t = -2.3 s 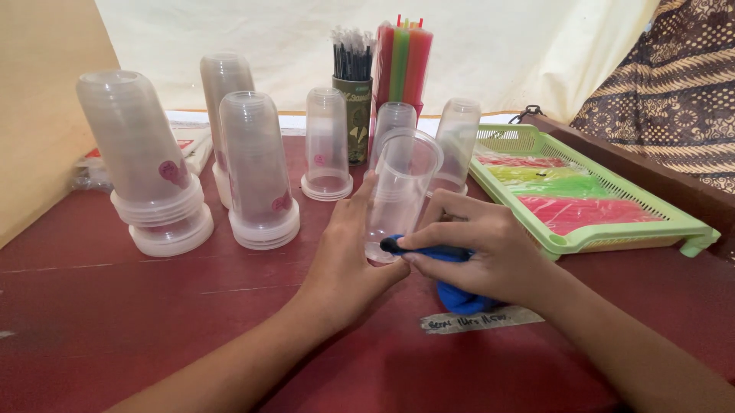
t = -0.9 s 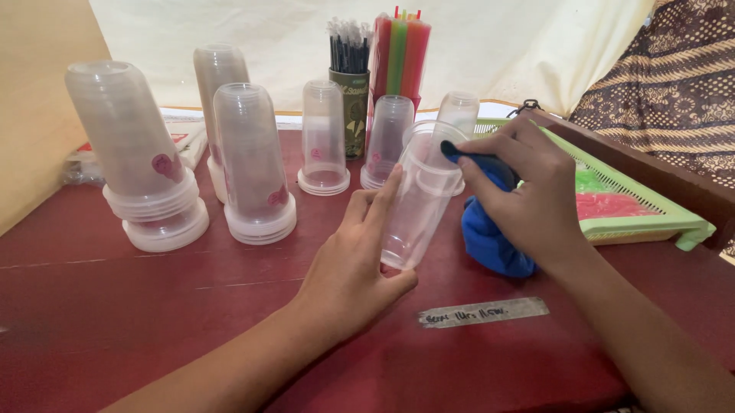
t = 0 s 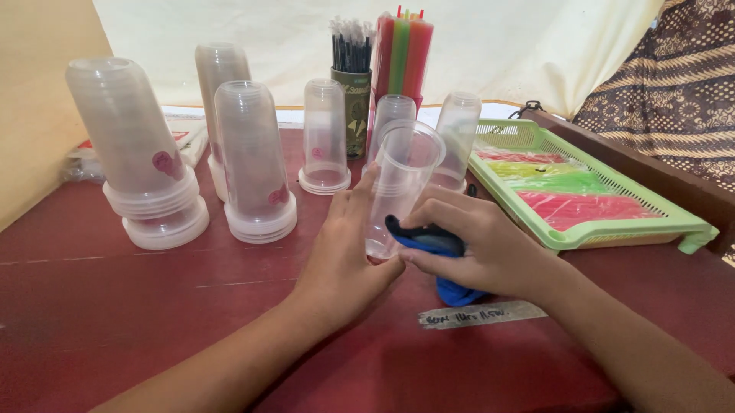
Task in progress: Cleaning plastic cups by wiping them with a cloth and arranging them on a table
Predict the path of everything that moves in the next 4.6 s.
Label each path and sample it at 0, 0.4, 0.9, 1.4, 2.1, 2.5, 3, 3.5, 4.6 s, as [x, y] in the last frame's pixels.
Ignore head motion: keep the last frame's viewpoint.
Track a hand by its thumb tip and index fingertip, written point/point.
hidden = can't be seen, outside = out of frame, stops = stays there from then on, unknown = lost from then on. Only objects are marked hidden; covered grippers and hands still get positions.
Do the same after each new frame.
clear plastic cup: [401, 189] [411, 191] [418, 200] [415, 184] [412, 180] [410, 172] [418, 183] [407, 198] [421, 195]
blue cloth with dark edge: [448, 264] [464, 255] [489, 228] [496, 225] [491, 226] [488, 222] [496, 229] [485, 237] [490, 230]
left hand: [400, 258]/[378, 164] [398, 268]/[391, 167] [411, 270]/[400, 169] [422, 256]/[389, 159] [408, 231]/[408, 205] [387, 214]/[400, 177] [398, 229]/[377, 161] [414, 259]/[374, 167] [393, 254]/[400, 164]
right hand: [403, 257]/[409, 235] [420, 219]/[413, 204] [460, 156]/[464, 148] [476, 144]/[485, 142] [472, 148]/[478, 143] [474, 150]/[482, 137] [473, 150]/[482, 137] [458, 174]/[459, 165] [456, 167]/[469, 157]

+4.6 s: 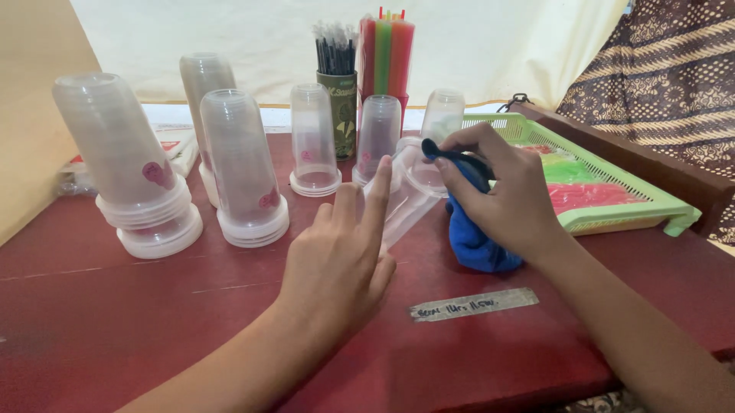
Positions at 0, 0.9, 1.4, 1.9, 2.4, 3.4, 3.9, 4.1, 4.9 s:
clear plastic cup: [407, 193] [408, 198] [395, 183] [405, 185] [407, 190] [410, 199] [391, 196] [400, 220] [398, 211]
left hand: [383, 252]/[385, 163] [382, 207]/[385, 171] [345, 188]/[392, 172] [425, 245]/[379, 168] [413, 259]/[374, 164] [386, 259]/[375, 173] [400, 232]/[349, 171] [396, 226]/[393, 199] [377, 215]/[379, 195]
right hand: [439, 164]/[451, 154] [457, 147]/[463, 137] [457, 150]/[465, 138] [465, 148]/[469, 137] [461, 155]/[468, 143] [440, 168]/[456, 156] [435, 171]/[450, 157] [437, 166]/[452, 154] [445, 165]/[456, 156]

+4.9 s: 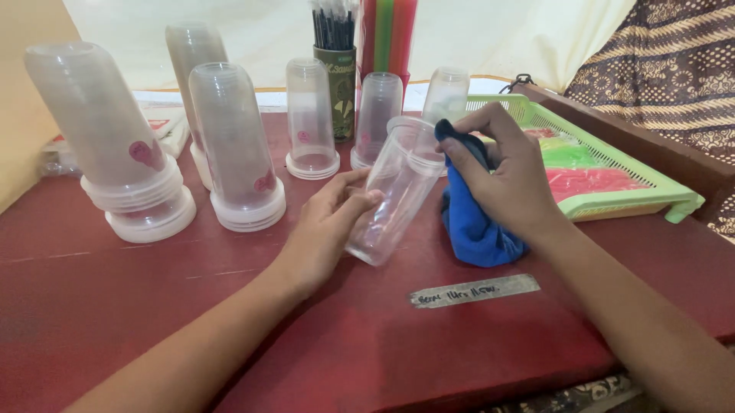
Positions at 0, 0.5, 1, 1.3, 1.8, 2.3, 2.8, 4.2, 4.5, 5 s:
clear plastic cup: [396, 190] [389, 176] [390, 180] [401, 193] [401, 179] [400, 177] [391, 180] [403, 186] [409, 195] [404, 197]
left hand: [374, 194]/[376, 173] [395, 212]/[367, 165] [389, 203]/[386, 181] [392, 212]/[381, 164] [383, 231]/[383, 151] [410, 229]/[372, 143] [382, 190]/[390, 169] [390, 239]/[382, 155] [410, 242]/[380, 148] [388, 199]/[393, 180]
right hand: [447, 143]/[458, 134] [439, 152]/[446, 139] [444, 133]/[462, 123] [452, 143]/[451, 127] [436, 151]/[450, 143] [449, 133]/[455, 121] [455, 134]/[456, 116] [443, 148]/[456, 144] [443, 147]/[454, 143] [448, 135]/[456, 135]

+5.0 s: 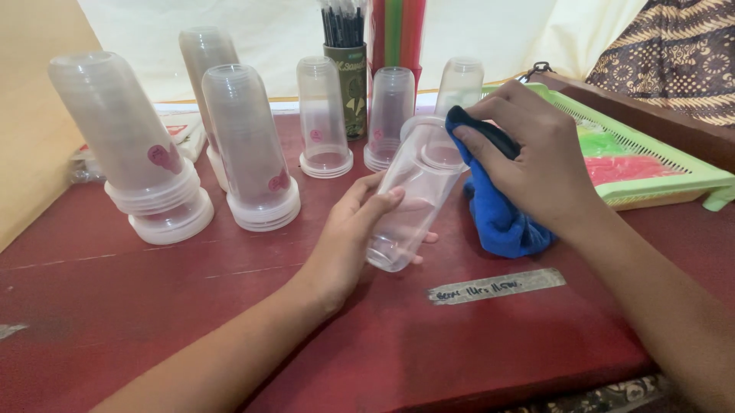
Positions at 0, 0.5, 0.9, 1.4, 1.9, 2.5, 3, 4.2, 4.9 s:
clear plastic cup: [417, 193] [406, 177] [422, 179] [426, 194] [410, 168] [434, 204] [407, 194] [407, 155] [405, 177]
left hand: [399, 195]/[405, 176] [370, 176]/[414, 173] [427, 213]/[387, 152] [424, 223]/[401, 168] [388, 190]/[408, 156] [427, 221]/[391, 148] [427, 229]/[376, 129] [416, 208]/[384, 118] [394, 186]/[372, 133]
right hand: [460, 127]/[468, 127] [466, 126]/[470, 115] [472, 125]/[475, 112] [471, 125]/[465, 107] [470, 120]/[462, 101] [467, 131]/[471, 122] [459, 138]/[458, 123] [462, 134]/[469, 128] [462, 129]/[470, 129]

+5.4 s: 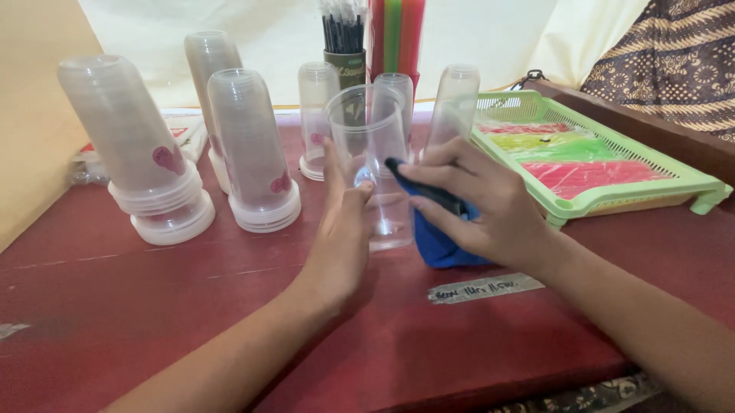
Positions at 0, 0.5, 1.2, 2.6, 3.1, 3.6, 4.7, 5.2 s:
clear plastic cup: [372, 166] [382, 184] [398, 199] [400, 192] [396, 183] [398, 189] [403, 197] [403, 190]
blue cloth with dark edge: [443, 232] [441, 235] [449, 198] [453, 196] [456, 196] [456, 202] [469, 203] [470, 199]
left hand: [361, 181]/[321, 139] [367, 193]/[345, 145] [379, 186]/[368, 150] [408, 205]/[399, 168] [374, 187]/[430, 182] [382, 180]/[411, 174] [401, 205]/[410, 169] [400, 207]/[405, 157]
right hand: [415, 199]/[402, 168] [410, 237]/[385, 225] [446, 180]/[415, 132] [456, 153]/[425, 114] [452, 158]/[460, 138] [439, 161]/[443, 133] [463, 139]/[472, 138] [460, 142]/[475, 131]

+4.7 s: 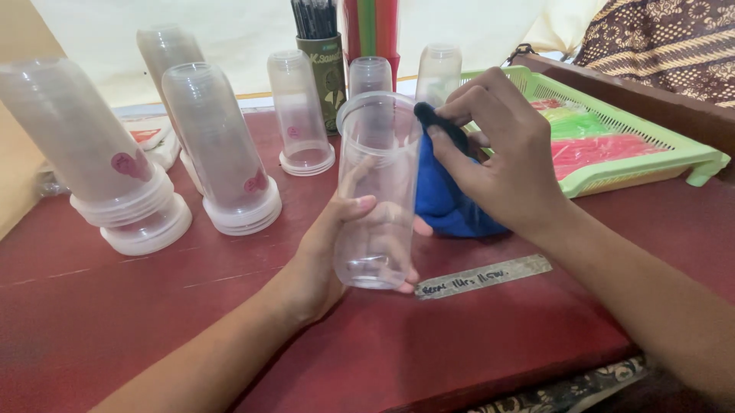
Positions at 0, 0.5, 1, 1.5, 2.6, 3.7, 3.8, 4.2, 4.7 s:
clear plastic cup: [378, 190] [378, 183] [394, 215] [381, 197] [403, 174] [355, 172] [357, 171] [371, 156] [327, 158]
blue cloth with dark edge: [448, 193] [448, 188] [455, 204] [455, 192] [467, 191] [427, 238] [434, 235] [457, 193] [446, 182]
left hand: [374, 200]/[386, 159] [373, 202]/[380, 147] [413, 236]/[389, 184] [367, 203]/[403, 189] [372, 192]/[344, 144] [357, 188]/[330, 145] [357, 189]/[326, 147] [399, 215]/[348, 150] [378, 186]/[313, 140]
right hand: [437, 124]/[446, 123] [435, 127]/[449, 115] [416, 138]/[410, 127] [435, 128]/[445, 116] [460, 116]/[472, 106] [397, 253]/[370, 254] [396, 241]/[380, 234] [432, 122]/[442, 116] [401, 210]/[386, 108]

